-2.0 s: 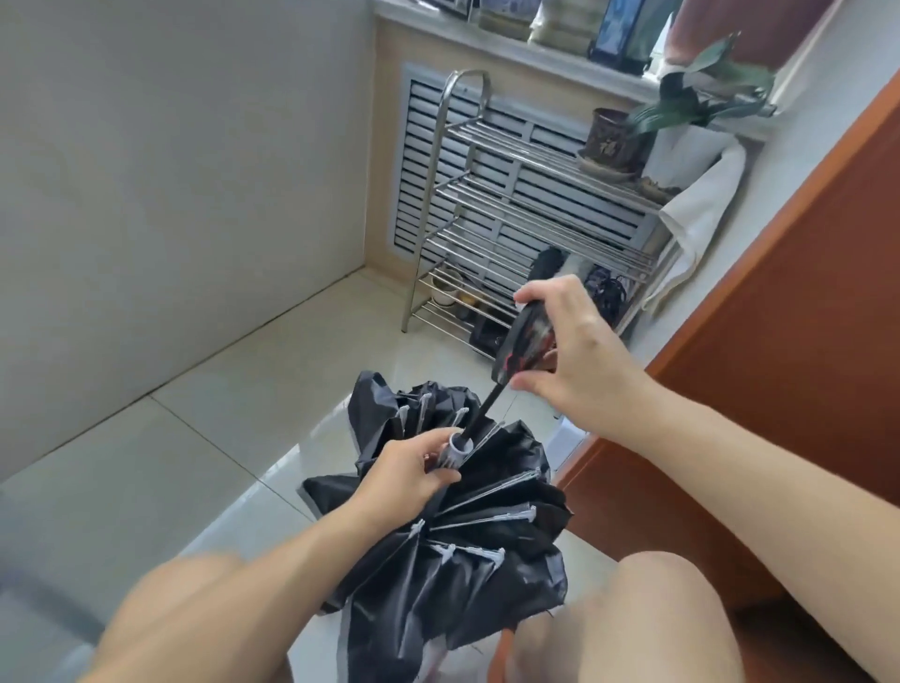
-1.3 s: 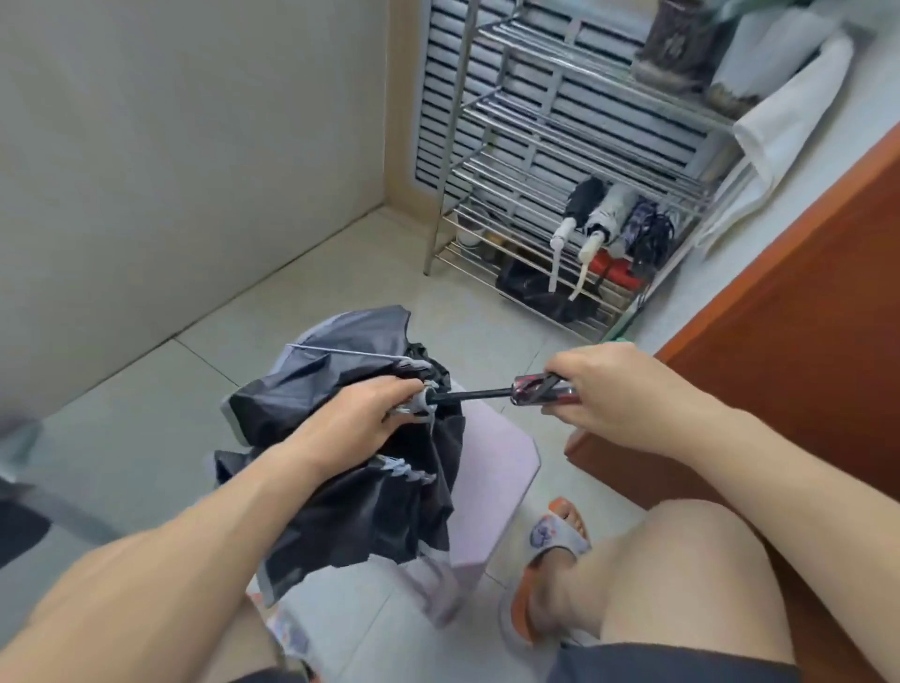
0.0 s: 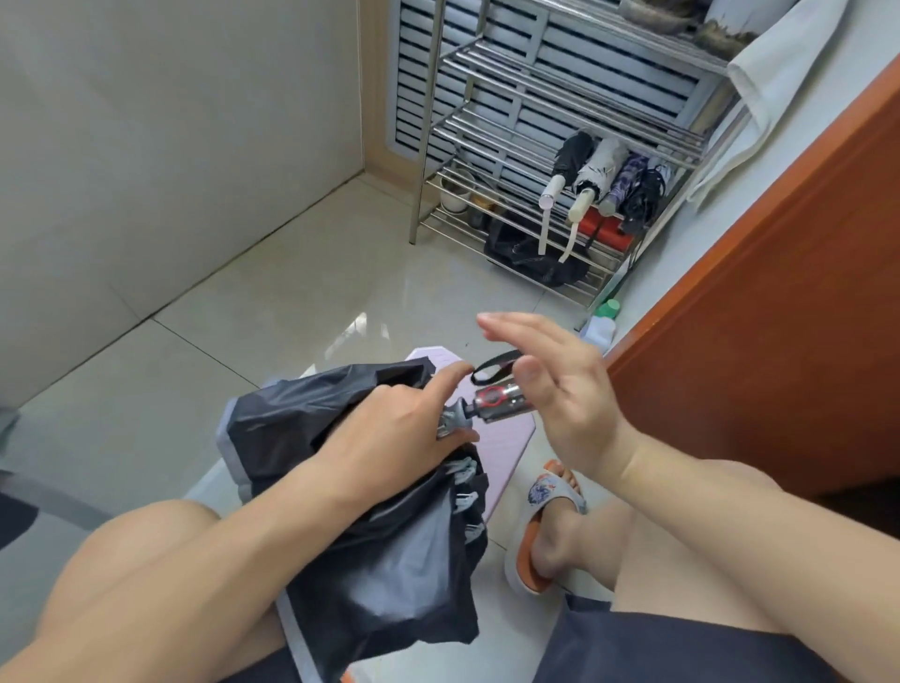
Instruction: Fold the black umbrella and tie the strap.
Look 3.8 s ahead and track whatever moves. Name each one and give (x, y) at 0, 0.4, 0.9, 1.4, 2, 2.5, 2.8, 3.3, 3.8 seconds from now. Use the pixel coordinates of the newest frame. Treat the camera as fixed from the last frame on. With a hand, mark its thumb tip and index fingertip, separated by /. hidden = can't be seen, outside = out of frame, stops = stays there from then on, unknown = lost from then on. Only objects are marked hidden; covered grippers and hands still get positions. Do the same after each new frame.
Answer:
black folding umbrella with grey trim: (387, 493) (365, 465) (351, 383) (451, 312) (459, 417) (461, 429) (449, 433) (446, 423) (465, 428)
left hand: (475, 432)/(468, 364) (455, 413)/(460, 348) (442, 386)/(454, 330) (341, 309)/(343, 318) (371, 475)/(357, 481) (385, 510)/(340, 524) (389, 521)/(354, 533) (328, 458)/(317, 474) (385, 424)/(380, 439)
right hand: (522, 342)/(485, 316) (507, 352)/(471, 340) (469, 403)/(470, 385) (550, 382)/(553, 354) (554, 500)/(546, 459) (529, 422)/(519, 385) (517, 407)/(464, 364) (514, 337)/(520, 296) (509, 491)/(509, 465)

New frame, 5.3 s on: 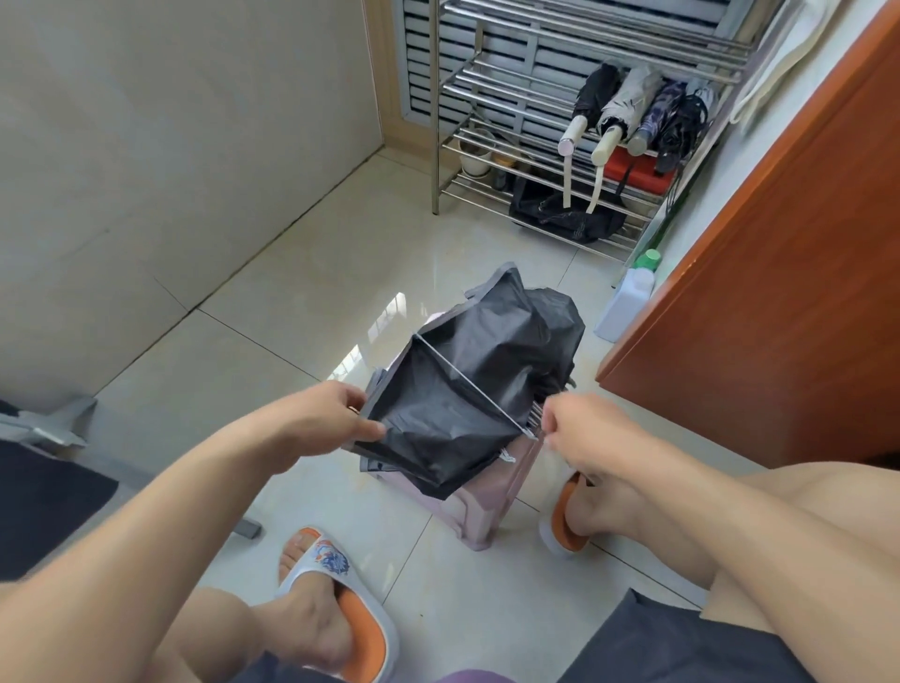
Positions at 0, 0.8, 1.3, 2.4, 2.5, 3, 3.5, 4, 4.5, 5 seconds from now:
black folding umbrella with grey trim: (475, 383) (457, 384) (450, 390) (440, 380) (437, 377) (437, 382) stops
left hand: (387, 430)/(379, 431) (360, 368)/(364, 384) (357, 347)/(358, 366) (381, 312)/(379, 334) (373, 315)/(369, 338) (358, 327)/(366, 309) (362, 369)/(379, 355) (357, 368)/(362, 371) (344, 404)/(342, 410) (358, 373)/(361, 379)
right hand: (558, 438)/(553, 438) (425, 478)/(438, 456) (426, 479)/(436, 456) (476, 417)/(479, 390) (467, 419)/(474, 389) (454, 431)/(473, 390) (487, 437)/(488, 413) (456, 441)/(468, 414) (531, 308)/(560, 304) (524, 273)/(521, 275)

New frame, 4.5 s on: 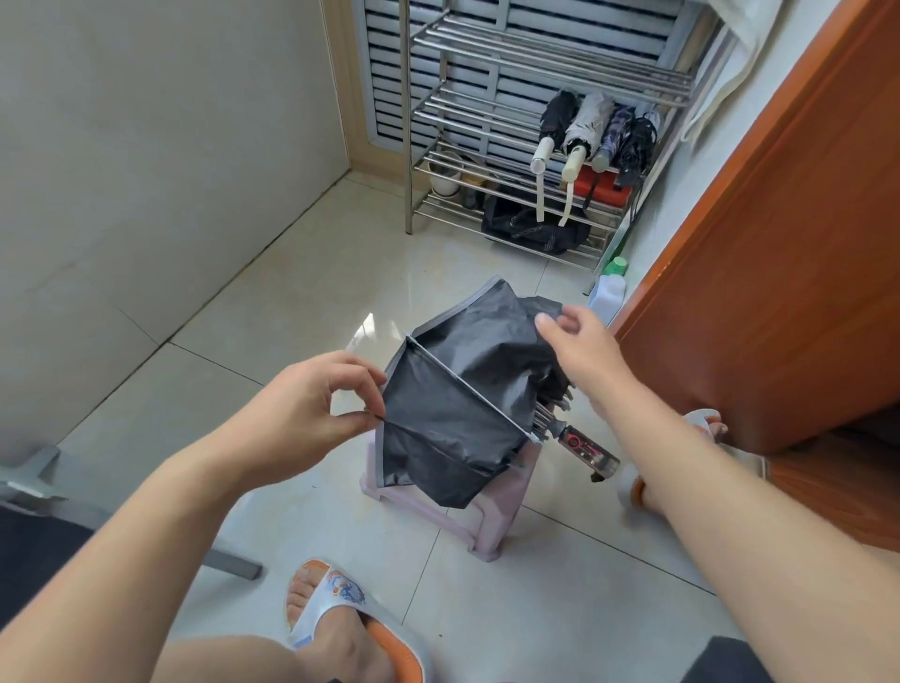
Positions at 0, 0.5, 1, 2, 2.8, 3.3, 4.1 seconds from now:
black folding umbrella with grey trim: (471, 391) (469, 390) (478, 388) (475, 386) (481, 387) (474, 392) (473, 371)
left hand: (379, 416)/(383, 421) (392, 384)/(399, 388) (392, 363)/(395, 363) (380, 365)/(385, 360) (389, 384)/(391, 384) (394, 397)/(407, 400) (431, 364)/(437, 369)
right hand: (538, 312)/(560, 307) (532, 279)/(528, 281) (491, 452)/(486, 440) (486, 438)/(493, 445) (511, 431)/(511, 438) (550, 332)/(554, 339) (487, 337)/(486, 340)

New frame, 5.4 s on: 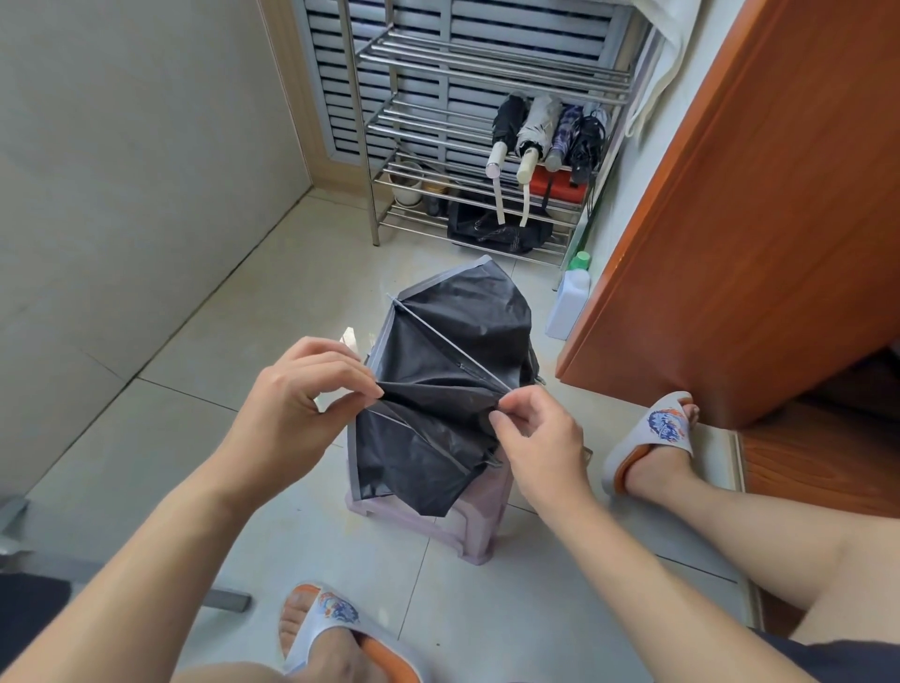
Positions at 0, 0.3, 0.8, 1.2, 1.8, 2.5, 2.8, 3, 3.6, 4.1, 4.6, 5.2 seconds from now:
left hand: (370, 400)/(378, 402) (363, 410)/(372, 415) (373, 411)/(381, 415) (370, 402)/(374, 412) (369, 406)/(381, 406) (442, 292)/(457, 289) (437, 299)/(444, 295) (426, 313)/(433, 309) (402, 323)/(402, 318) (407, 317)/(406, 313) (405, 326)/(409, 321) (354, 418)/(366, 426)
right hand: (495, 416)/(498, 408) (487, 421)/(476, 401) (487, 444)/(500, 466) (488, 447)/(487, 448) (482, 453)/(482, 463) (487, 386)/(508, 378) (511, 385)/(519, 397) (505, 399)/(516, 403) (502, 424)/(504, 434) (494, 400)/(494, 394) (486, 387)/(502, 355) (464, 445)/(469, 452)

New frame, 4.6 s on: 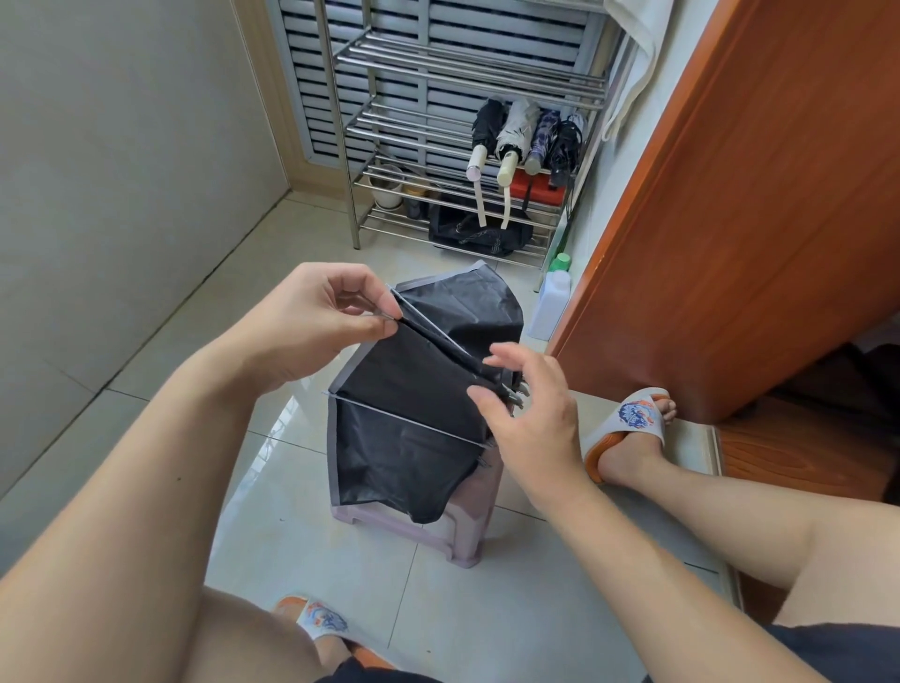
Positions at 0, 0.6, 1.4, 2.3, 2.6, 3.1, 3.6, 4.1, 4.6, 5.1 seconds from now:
black folding umbrella with grey trim: (429, 383) (435, 382) (418, 394) (436, 393) (440, 392) (433, 391) (436, 392) (431, 397) (433, 394) (428, 403)
left hand: (392, 329)/(397, 323) (341, 423)/(354, 430) (340, 430)/(365, 418) (354, 408)/(359, 411) (356, 409)/(362, 412) (345, 402)/(354, 405) (346, 398)/(354, 401) (343, 400)/(350, 402) (337, 416)/(338, 411) (303, 462)/(334, 454)
right hand: (475, 388)/(490, 356) (454, 447)/(459, 454) (457, 326)/(451, 310) (483, 438)/(472, 416) (476, 432)/(459, 401) (446, 441)/(443, 402) (449, 429)/(462, 375) (415, 479)/(454, 390) (460, 449)/(447, 461) (531, 424)/(534, 456)

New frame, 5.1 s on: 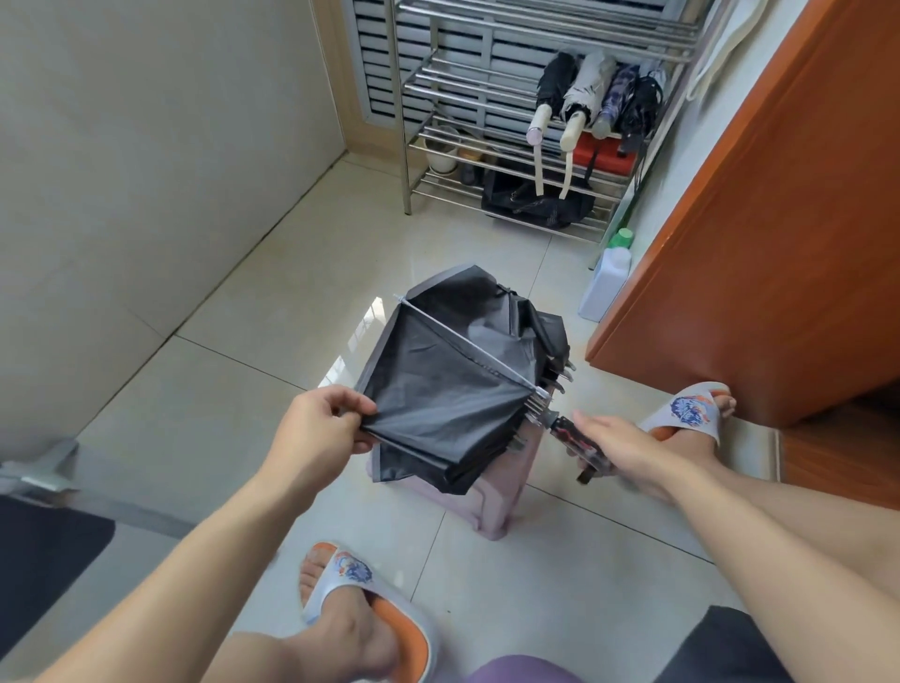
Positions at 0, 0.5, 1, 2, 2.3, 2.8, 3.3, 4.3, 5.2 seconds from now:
black folding umbrella with grey trim: (464, 377) (506, 193) (483, 347) (461, 387) (471, 375) (468, 381) (466, 388) (462, 389) (473, 384)
left hand: (338, 422)/(367, 419) (319, 222)/(349, 203) (333, 433)/(365, 426) (399, 339)/(390, 324) (445, 307)/(439, 318) (401, 343)/(382, 372) (386, 359)/(368, 381) (387, 364)/(376, 390) (376, 401)/(375, 401)
right hand: (570, 409)/(571, 442) (641, 291)/(670, 298) (590, 407)/(607, 406) (513, 387)/(508, 398) (512, 394)/(507, 378) (500, 417)/(509, 421) (507, 420)/(519, 426) (487, 441)/(500, 449) (576, 438)/(579, 408)

